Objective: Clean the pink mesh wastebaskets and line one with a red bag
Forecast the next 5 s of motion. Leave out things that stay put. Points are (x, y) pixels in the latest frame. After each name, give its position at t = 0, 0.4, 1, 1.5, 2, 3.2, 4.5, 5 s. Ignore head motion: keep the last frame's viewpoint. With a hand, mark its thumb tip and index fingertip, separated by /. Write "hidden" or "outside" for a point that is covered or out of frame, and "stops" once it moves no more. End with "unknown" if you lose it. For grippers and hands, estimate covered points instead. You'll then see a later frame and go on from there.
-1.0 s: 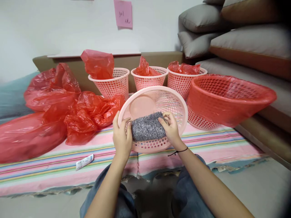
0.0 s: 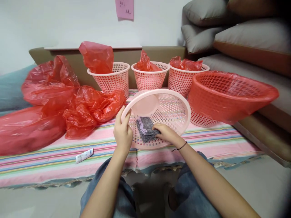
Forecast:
pink mesh wastebasket: (156, 118) (156, 118) (155, 118) (157, 119) (163, 120) (157, 120) stops
gray cleaning cloth with purple trim: (147, 130) (148, 129) (148, 127) (147, 128) (146, 133) (148, 137) stops
left hand: (126, 122)/(132, 110) (126, 122)/(133, 110) (126, 122)/(133, 110) (129, 123)/(137, 113) (136, 125)/(147, 116) (131, 123)/(132, 112) (132, 123)/(129, 111) (132, 123)/(130, 111)
right hand: (156, 135)/(151, 132) (162, 136)/(156, 132) (163, 131)/(157, 131) (163, 129)/(159, 132) (145, 127)/(141, 121) (145, 132)/(141, 125) (145, 134)/(141, 128) (146, 135)/(141, 133)

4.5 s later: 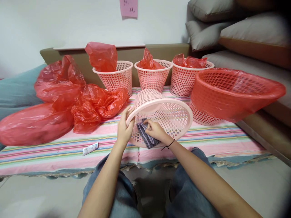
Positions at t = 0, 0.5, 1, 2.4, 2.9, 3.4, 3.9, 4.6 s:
gray cleaning cloth with purple trim: (148, 134) (148, 134) (147, 134) (147, 133) (149, 134) (149, 134) (155, 126) (155, 125)
right hand: (147, 130)/(143, 124) (147, 131)/(143, 129) (147, 132)/(145, 132) (142, 131)/(139, 125) (139, 135)/(138, 126) (147, 130)/(141, 123) (153, 125)/(151, 119) (148, 131)/(149, 122)

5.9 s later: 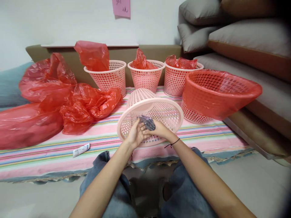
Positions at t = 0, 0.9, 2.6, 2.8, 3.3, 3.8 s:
gray cleaning cloth with purple trim: (148, 124) (149, 127) (140, 125) (143, 125) (150, 129) (150, 129)
left hand: (141, 117)/(148, 124) (150, 126)/(150, 122) (134, 119)/(135, 111) (132, 117)/(132, 110) (135, 117)/(135, 109) (134, 118)/(136, 110)
right hand: (144, 131)/(142, 121) (146, 129)/(146, 129) (143, 131)/(133, 128) (151, 132)/(138, 127) (143, 131)/(144, 123) (144, 130)/(142, 129)

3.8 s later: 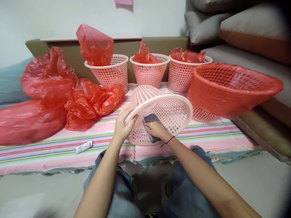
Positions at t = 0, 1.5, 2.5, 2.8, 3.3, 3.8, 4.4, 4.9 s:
gray cleaning cloth with purple trim: (153, 127) (152, 128) (155, 125) (156, 124) (154, 123) (161, 125) (159, 116) (160, 112)
left hand: (137, 116)/(139, 107) (138, 115)/(139, 107) (162, 137)/(163, 127) (152, 132)/(156, 126) (152, 128)/(155, 120) (151, 126)/(153, 123) (145, 121)/(145, 118) (141, 126)/(139, 114)

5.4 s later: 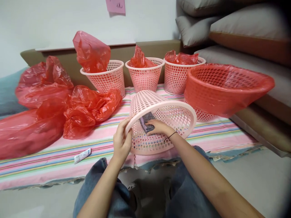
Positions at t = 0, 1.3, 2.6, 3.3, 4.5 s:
gray cleaning cloth with purple trim: (148, 123) hidden (158, 124) (150, 133) (158, 155)
left hand: (131, 129)/(132, 118) (139, 126)/(145, 114) (138, 127)/(143, 116) (139, 126)/(145, 115) (131, 130)/(138, 119)

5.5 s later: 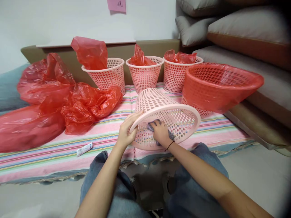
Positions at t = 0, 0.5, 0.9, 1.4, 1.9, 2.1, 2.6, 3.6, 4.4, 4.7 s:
pink mesh wastebasket: (163, 119) (165, 118) (161, 120) (159, 121) (167, 120) (167, 119) (162, 115) (154, 118) stops
gray cleaning cloth with purple trim: (160, 132) (147, 143) (155, 135) (153, 132) (155, 132) (157, 126) (164, 126) (157, 127) (157, 130) (156, 132)
left hand: (138, 125)/(144, 115) (138, 125)/(146, 114) (134, 126)/(143, 115) (134, 131)/(127, 121) (143, 137)/(139, 125) (139, 127)/(138, 115) (142, 125)/(145, 111) (130, 128)/(138, 112) stops
right hand: (154, 131)/(149, 125) (142, 138)/(139, 126) (150, 134)/(144, 128) (150, 129)/(147, 121) (150, 128)/(149, 119) (155, 122)/(153, 112) (154, 125)/(152, 120) (153, 125)/(150, 117) (150, 132)/(145, 126) (151, 130)/(150, 118)

